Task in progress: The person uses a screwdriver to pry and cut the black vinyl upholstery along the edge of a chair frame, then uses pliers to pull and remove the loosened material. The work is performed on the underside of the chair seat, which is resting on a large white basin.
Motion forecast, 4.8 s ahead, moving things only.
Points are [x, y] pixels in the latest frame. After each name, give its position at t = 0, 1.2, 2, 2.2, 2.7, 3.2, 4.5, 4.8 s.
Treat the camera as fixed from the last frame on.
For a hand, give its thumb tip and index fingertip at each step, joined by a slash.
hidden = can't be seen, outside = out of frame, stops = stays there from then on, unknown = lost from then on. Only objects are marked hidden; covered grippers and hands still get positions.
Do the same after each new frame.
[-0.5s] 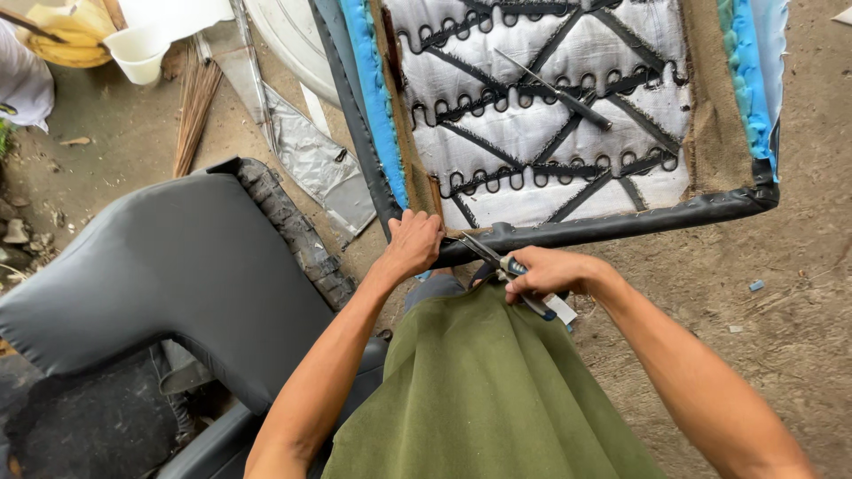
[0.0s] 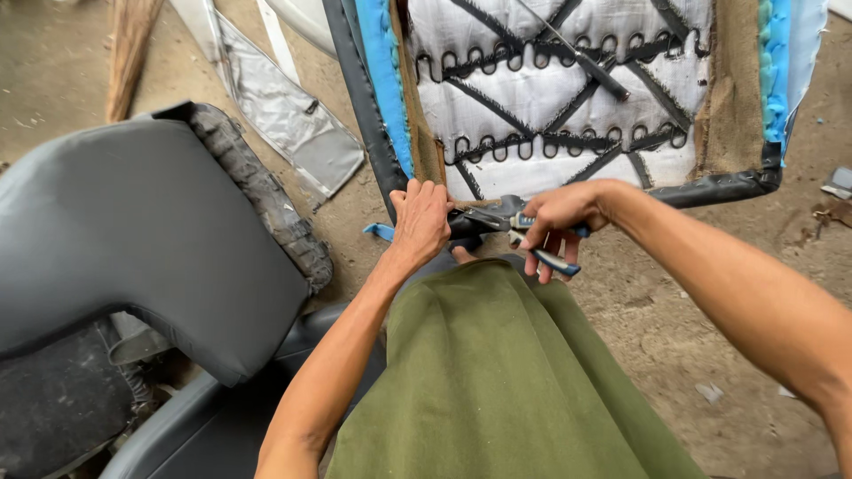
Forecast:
long-nose pliers with blue and cream handles: [522, 232] [489, 244] [531, 265] [550, 265] [553, 267] [494, 238] [538, 280] [491, 233]
left hand: [448, 206]/[445, 207] [440, 204]/[440, 202] [451, 219]/[444, 216] [454, 216]/[446, 219] [456, 248]/[449, 247] [441, 260]/[452, 240] [435, 270]/[446, 256] [435, 271]/[447, 254]
right hand: [525, 242]/[530, 247] [484, 257]/[491, 259] [526, 279]/[527, 257] [543, 278]/[545, 256] [547, 281]/[547, 259] [505, 251]/[513, 240] [554, 306]/[546, 270] [501, 250]/[494, 231]

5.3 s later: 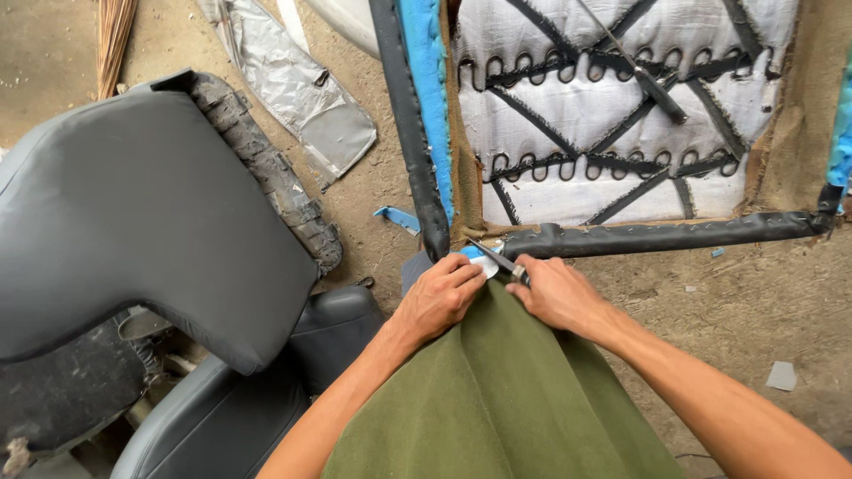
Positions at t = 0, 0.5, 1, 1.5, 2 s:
long-nose pliers with blue and cream handles: [514, 269] [624, 290] [619, 314] [517, 293] [504, 287]
left hand: [471, 293]/[482, 276] [474, 287]/[478, 272] [460, 267]/[453, 266] [468, 266]/[464, 259] [469, 268]/[464, 262]
right hand: [510, 287]/[522, 279] [602, 300]/[606, 283] [609, 323]/[600, 304] [506, 286]/[499, 301] [494, 298]/[504, 301]

